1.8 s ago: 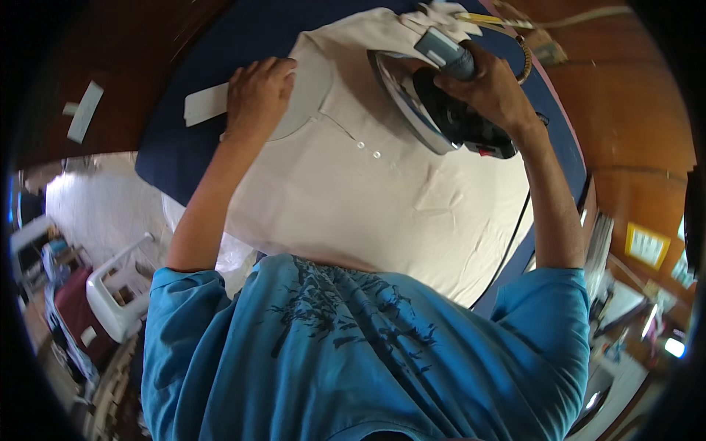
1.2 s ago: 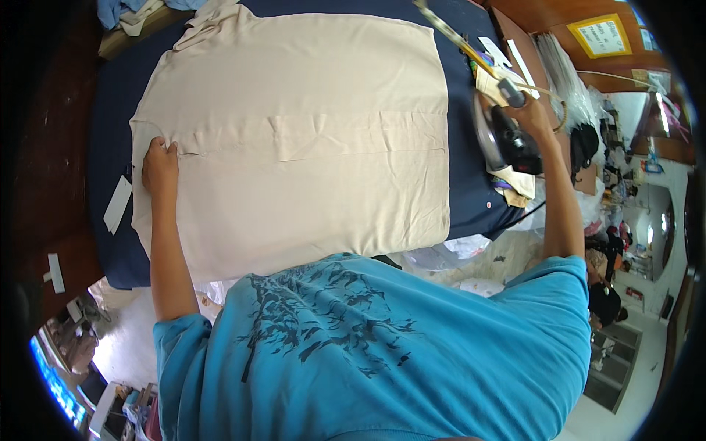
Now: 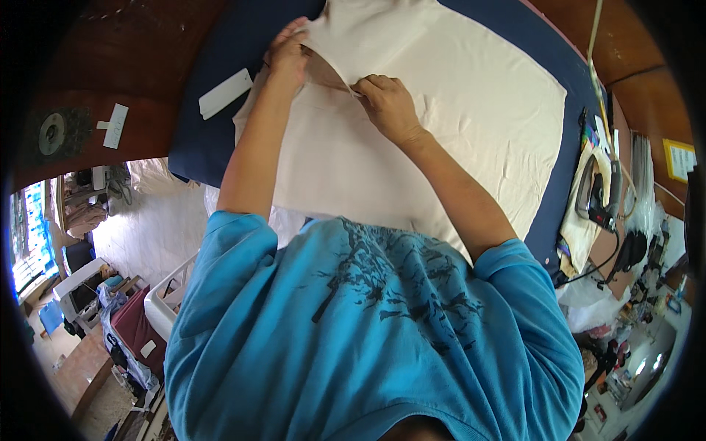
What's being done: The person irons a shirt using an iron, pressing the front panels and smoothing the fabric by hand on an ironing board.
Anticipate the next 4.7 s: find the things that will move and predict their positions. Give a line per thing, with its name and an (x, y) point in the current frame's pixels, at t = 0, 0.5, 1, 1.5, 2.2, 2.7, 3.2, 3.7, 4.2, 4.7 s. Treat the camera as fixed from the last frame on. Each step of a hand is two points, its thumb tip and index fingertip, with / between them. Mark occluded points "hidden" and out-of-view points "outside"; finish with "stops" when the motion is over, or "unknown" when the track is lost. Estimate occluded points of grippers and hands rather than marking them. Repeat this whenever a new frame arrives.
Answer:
steam iron: (597, 192) (597, 192) (597, 194) (592, 191) (531, 220) (559, 236) (526, 243) (550, 230) (597, 185) (603, 199)
cream shirt with hang tag: (414, 127) (418, 161) (430, 170) (429, 168) (424, 166) (439, 171) (432, 184) (445, 165) (444, 162) (454, 163)
left hand: (305, 32)/(306, 21) (345, 144)/(344, 125) (359, 157)/(355, 143) (363, 150)/(358, 140) (370, 163)/(349, 143) (437, 182)/(432, 162) (397, 187)/(396, 173) (373, 166)/(368, 145) (363, 132)/(354, 128) (360, 97)/(355, 87)
right hand: (365, 98)/(355, 89) (434, 168)/(424, 160) (612, 178)/(627, 176) (605, 176)/(607, 174) (544, 209)/(555, 182) (573, 230)/(581, 211) (527, 225)/(538, 200) (555, 210)/(567, 196) (607, 169)/(619, 164) (403, 165)/(414, 153)

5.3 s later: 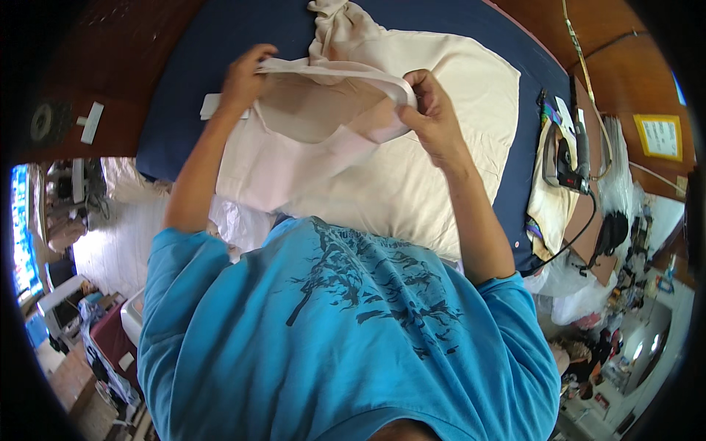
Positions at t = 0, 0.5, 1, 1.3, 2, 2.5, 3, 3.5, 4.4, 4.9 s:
steam iron: (566, 158) (566, 158) (566, 158) (566, 158) (565, 163) (496, 166) (467, 169) (465, 163) (457, 163) (451, 165)
cream shirt with hang tag: (370, 149) (356, 103) outside (354, 93) (360, 90) (359, 92) stops
right hand: (406, 107)/(404, 86) outside (526, 73)/(525, 69) (435, 151)/(434, 139) (573, 146)/(578, 143) (507, 153)/(511, 128) (457, 146)/(466, 131) (450, 143)/(459, 126) (436, 136)/(449, 124) (432, 136)/(446, 127)

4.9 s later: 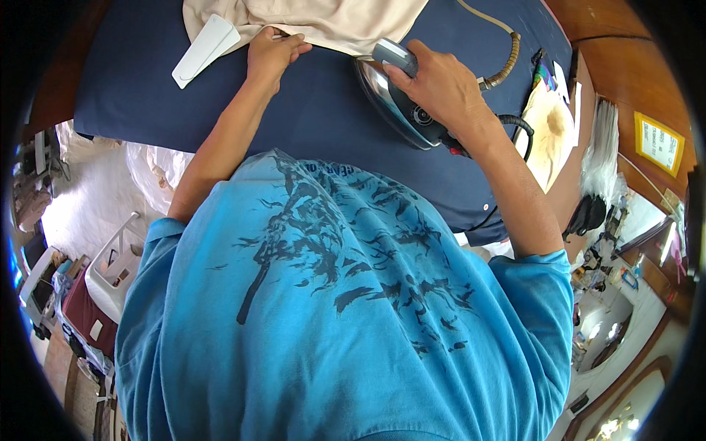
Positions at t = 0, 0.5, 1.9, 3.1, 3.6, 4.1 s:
steam iron: (406, 101) (398, 110) (543, 142) (552, 148) stops
cream shirt with hang tag: (304, 19) (305, 18) outside (47, 208) hidden outside
left hand: (302, 36)/(294, 37) (303, 36)/(296, 36) (278, 38)/(282, 29) unknown
right hand: (391, 67)/(412, 58) (392, 69)/(416, 69) (561, 125)/(568, 129) (153, 99)/(143, 81) unknown

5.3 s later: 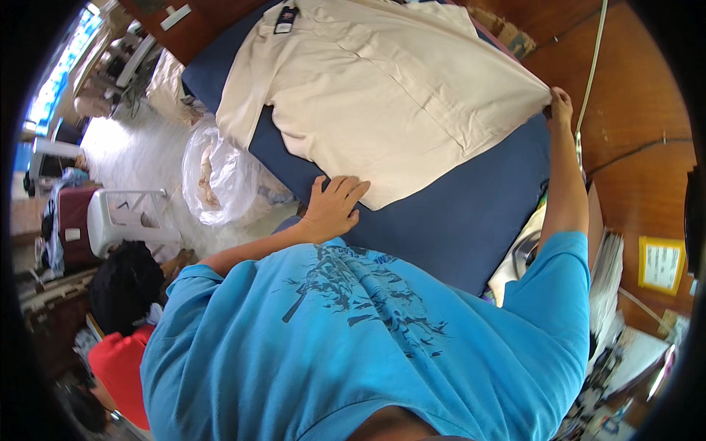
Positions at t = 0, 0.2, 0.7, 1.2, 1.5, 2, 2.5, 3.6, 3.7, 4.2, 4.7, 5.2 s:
cream shirt with hang tag: (381, 94) (383, 90) (391, 126) (377, 111) (367, 104) (362, 131) (378, 112) (378, 116) (377, 116) (387, 110) (388, 122) (403, 118)
left hand: (355, 212)/(366, 187) (373, 195)/(381, 185) (271, 115)/(265, 100) (267, 56)/(263, 59) (255, 48)/(248, 54) (225, 100)/(222, 100) (257, 76)/(252, 58) (327, 32)/(321, 25) (329, 34)/(323, 29) (310, 37)/(304, 35) (376, 11)/(375, 0) (435, 14)/(434, 6)
right hand: (551, 85)/(552, 86) (564, 80)/(566, 77) (506, 157)/(510, 153) (450, 224)/(453, 235) (444, 226)/(450, 235) (452, 254)/(453, 261) (497, 214)/(500, 216) (500, 191)/(506, 198) (500, 190)/(506, 198) (501, 198)/(508, 203) (531, 139)/(535, 137) (526, 135)/(531, 132)

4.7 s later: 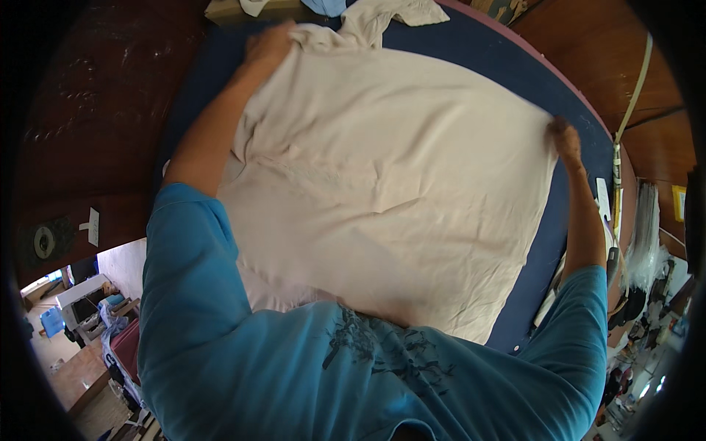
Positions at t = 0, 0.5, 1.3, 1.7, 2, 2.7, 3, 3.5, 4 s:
cream shirt with hang tag: (386, 187) (402, 178) (391, 186) (380, 193) (381, 194) (379, 197) (376, 211) (371, 215) (372, 244)
left hand: (299, 44)/(289, 28) (380, 10)/outside (268, 47)/(255, 50) (247, 68)/(234, 70) (253, 85)/(248, 73) (252, 162)/(235, 146) (203, 187)/(188, 184) (195, 206)/(191, 207) (211, 251)/(203, 251)
right hand: (552, 128)/(555, 120) (547, 127)/(551, 120) (550, 123)/(554, 114) (529, 157)/(537, 138) (530, 170)/(544, 149) (601, 248)/(618, 239) (523, 219)/(533, 203) (488, 212)/(506, 188) (512, 276)/(531, 266)

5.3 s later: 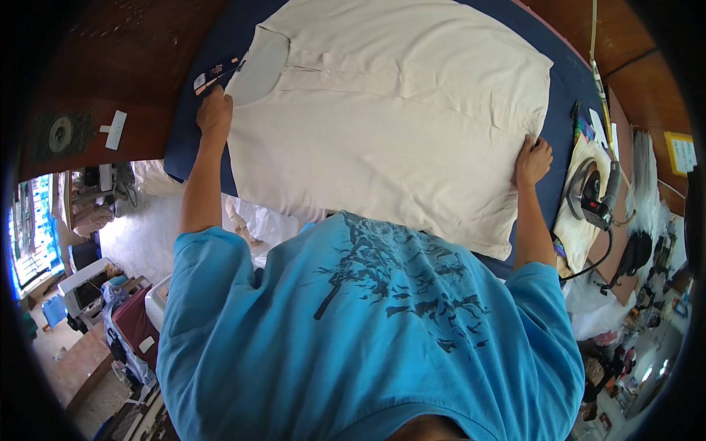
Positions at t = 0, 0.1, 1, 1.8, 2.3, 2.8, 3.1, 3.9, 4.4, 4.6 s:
cream shirt with hang tag: (392, 116) (389, 116) (400, 126) (404, 158) (414, 161) (411, 161) (402, 145) (389, 153) (395, 161) (397, 160)
left hand: (227, 95)/(222, 95) (228, 97)/(221, 97) (299, 49)/(290, 41) (327, 207)/(326, 197) (320, 210)/(324, 205) (318, 228)/(322, 222) (258, 178)/(235, 169) (238, 135)/(225, 136) (238, 136)/(224, 134) (238, 149)/(219, 142)
right hand: (528, 136)/(539, 139) (529, 137)/(540, 140) (537, 115)/(544, 115) (509, 233)/(510, 230) (517, 250)/(518, 245) (506, 261)/(509, 260) (520, 220)/(528, 217) (519, 203)/(530, 196) (517, 232)/(520, 223) (514, 238)/(518, 229)

